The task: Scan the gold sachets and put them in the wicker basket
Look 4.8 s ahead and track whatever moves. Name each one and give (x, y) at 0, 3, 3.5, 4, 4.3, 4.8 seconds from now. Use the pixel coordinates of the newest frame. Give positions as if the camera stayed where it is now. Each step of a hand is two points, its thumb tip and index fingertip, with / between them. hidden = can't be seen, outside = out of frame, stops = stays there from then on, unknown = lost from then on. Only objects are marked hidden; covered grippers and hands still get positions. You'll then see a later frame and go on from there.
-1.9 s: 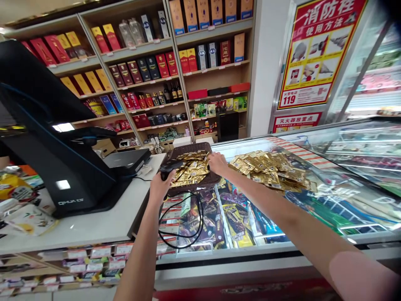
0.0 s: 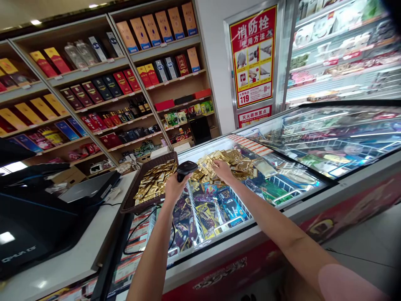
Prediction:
black barcode scanner: (187, 169) hidden (135, 186) (154, 180) (172, 181) (176, 182)
bunch of gold sachets: hidden (166, 180) (161, 177) (200, 168) stops

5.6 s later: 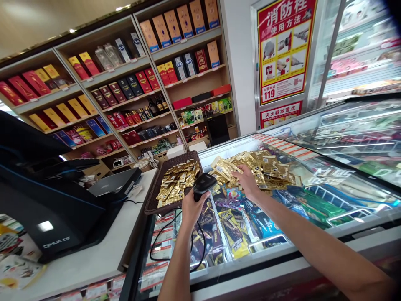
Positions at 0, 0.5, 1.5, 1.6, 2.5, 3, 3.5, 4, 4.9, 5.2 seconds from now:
black barcode scanner: (204, 183) (203, 183) (203, 181) (199, 181) (150, 171) (158, 170) (179, 169) (191, 170) stops
bunch of gold sachets: hidden hidden hidden hidden (189, 176) (189, 171) (215, 169) (220, 166) stops
left hand: (207, 193)/(203, 196) (207, 192)/(203, 197) (206, 191)/(202, 196) (204, 191)/(200, 193) (155, 177)/(155, 183) (163, 176)/(162, 181) (184, 175)/(181, 182) (194, 177)/(192, 183) stops

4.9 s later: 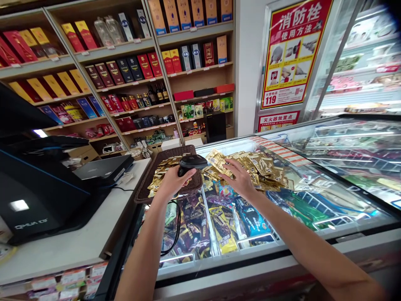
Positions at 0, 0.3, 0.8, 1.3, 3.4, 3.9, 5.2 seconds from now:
black barcode scanner: (192, 163) (191, 161) (191, 162) (193, 162) (140, 178) (163, 176) (190, 183)
bunch of gold sachets: hidden hidden hidden hidden (169, 170) (203, 172) (224, 176)
left hand: (196, 169)/(190, 177) (195, 168)/(189, 176) (195, 169)/(189, 176) (196, 169)/(190, 176) (146, 181)/(147, 188) (167, 183)/(165, 187) (190, 194)/(185, 198)
right hand: (222, 174)/(221, 167) (221, 175)/(220, 167) (220, 175)/(219, 167) (220, 176)/(218, 168) (168, 177)/(167, 175) (197, 172)/(195, 169) (223, 163)/(223, 169)

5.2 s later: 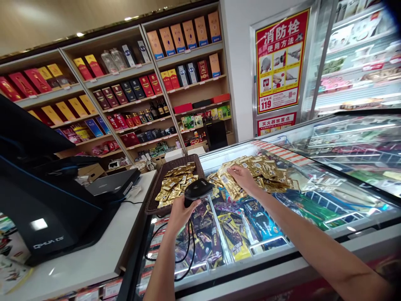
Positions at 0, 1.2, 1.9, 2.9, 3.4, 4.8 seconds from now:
black barcode scanner: (197, 190) (177, 184) hidden (177, 184) (189, 186) (187, 185)
bunch of gold sachets: (230, 181) (243, 164) hidden hidden hidden hidden
bunch of gold sachets: hidden hidden (186, 184) (218, 172) (216, 174) (235, 163)
left hand: (199, 201)/(194, 205) (183, 191)/(181, 195) unknown
right hand: (228, 169)/(228, 175) (244, 156)/(244, 156) (186, 195)/(190, 185) (226, 181)/(219, 179) (227, 184)/(219, 182) (241, 164)/(237, 164)

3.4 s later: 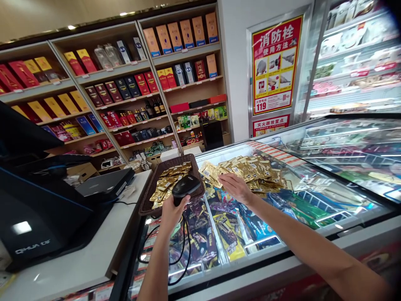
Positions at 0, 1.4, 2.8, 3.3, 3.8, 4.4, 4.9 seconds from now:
black barcode scanner: (185, 186) (183, 185) (154, 186) (157, 186) (176, 184) (191, 187) (193, 188)
bunch of gold sachets: (213, 174) (232, 164) hidden hidden hidden hidden hidden
bunch of gold sachets: hidden hidden (170, 187) (175, 183) (207, 170) (220, 176) (220, 176)
left hand: (190, 196)/(186, 202) (188, 193)/(185, 197) (160, 190)/(160, 195) (162, 191)/(162, 195) (182, 192)/(179, 195) (193, 198)/(189, 202) (195, 199)/(191, 203)
right hand: (224, 185)/(216, 182) (238, 164)/(233, 164) (172, 190)/(165, 184) (176, 190)/(176, 184) (208, 169)/(208, 171) (223, 177)/(222, 177) (224, 177)/(223, 178)

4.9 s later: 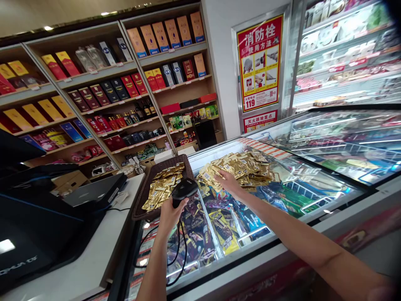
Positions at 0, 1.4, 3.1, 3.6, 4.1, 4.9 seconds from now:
black barcode scanner: (184, 189) (185, 189) hidden hidden (152, 189) (163, 186)
gold sachet: hidden hidden hidden (174, 179) (179, 171) (211, 176)
right hand: (214, 176)/(214, 176) (216, 174)/(217, 176) (217, 161)/(217, 158) unknown

